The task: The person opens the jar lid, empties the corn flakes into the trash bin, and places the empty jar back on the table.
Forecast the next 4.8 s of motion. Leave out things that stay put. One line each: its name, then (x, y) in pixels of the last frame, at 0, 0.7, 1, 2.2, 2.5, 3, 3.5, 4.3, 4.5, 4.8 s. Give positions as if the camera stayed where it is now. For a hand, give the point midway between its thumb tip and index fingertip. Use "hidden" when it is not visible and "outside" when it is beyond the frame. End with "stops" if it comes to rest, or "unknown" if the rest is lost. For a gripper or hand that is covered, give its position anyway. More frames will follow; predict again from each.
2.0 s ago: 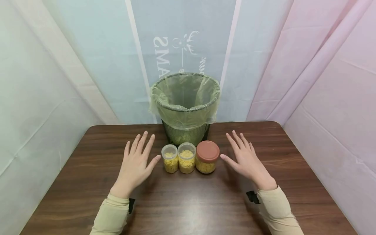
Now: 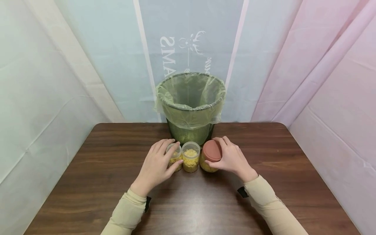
clear jar of corn flakes: (209, 163) (214, 157) (211, 156) (199, 156) (198, 156) (197, 156) (196, 156) (197, 158) stops
reddish-brown jar lid: (213, 151) (226, 148) (225, 149) (214, 148) (214, 148) (212, 148) (211, 147) (212, 148) stops
left hand: (183, 153) (190, 154) (194, 155) (202, 159) (202, 159) (201, 159) (198, 158) (201, 160) stops
right hand: (213, 152) (225, 148) (223, 148) (212, 147) (212, 147) (209, 145) (209, 139) (211, 141) (210, 142) (210, 144)

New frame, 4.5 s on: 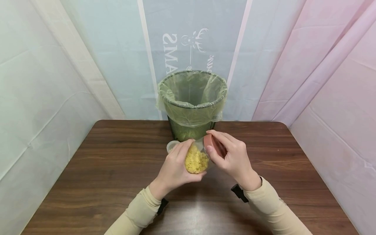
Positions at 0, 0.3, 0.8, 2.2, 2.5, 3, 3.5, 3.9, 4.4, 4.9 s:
right hand: (212, 140) (211, 142) (213, 145) (211, 140) (212, 142) (213, 146) (212, 144) (212, 141) (212, 146) (212, 149)

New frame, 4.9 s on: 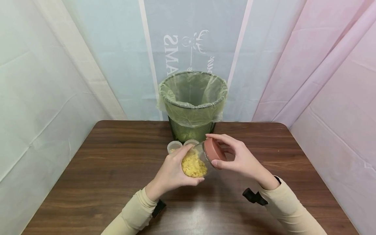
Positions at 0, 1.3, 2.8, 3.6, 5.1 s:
clear jar of corn flakes: (197, 161) (198, 155) (182, 148) (171, 146) (158, 147)
reddish-brown jar lid: (214, 151) (223, 142) (237, 136) (240, 133) (243, 128)
left hand: (202, 165) (201, 160) (185, 154) (177, 150) (164, 150)
right hand: (213, 149) (224, 140) (238, 134) (242, 130) (246, 125)

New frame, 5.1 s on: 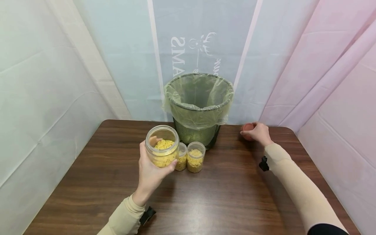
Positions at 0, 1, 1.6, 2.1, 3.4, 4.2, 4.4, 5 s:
clear jar of corn flakes: (163, 148) (159, 146) (159, 146) (159, 146) (162, 140) (164, 133) (163, 131) (161, 122)
left hand: (168, 151) (164, 150) (165, 150) (165, 149) (167, 143) (169, 135) (168, 134) (166, 126)
right hand: (252, 128) (251, 128) (250, 130) (250, 129) (250, 119) (243, 106) (240, 99) (233, 93)

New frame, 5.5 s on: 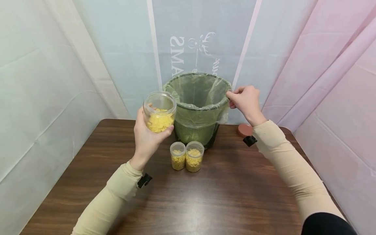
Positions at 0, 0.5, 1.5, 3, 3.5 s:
clear jar of corn flakes: (160, 113) (160, 103) (165, 86) (177, 78) (181, 79)
left hand: (163, 116) (163, 105) (166, 87) (176, 74) (182, 73)

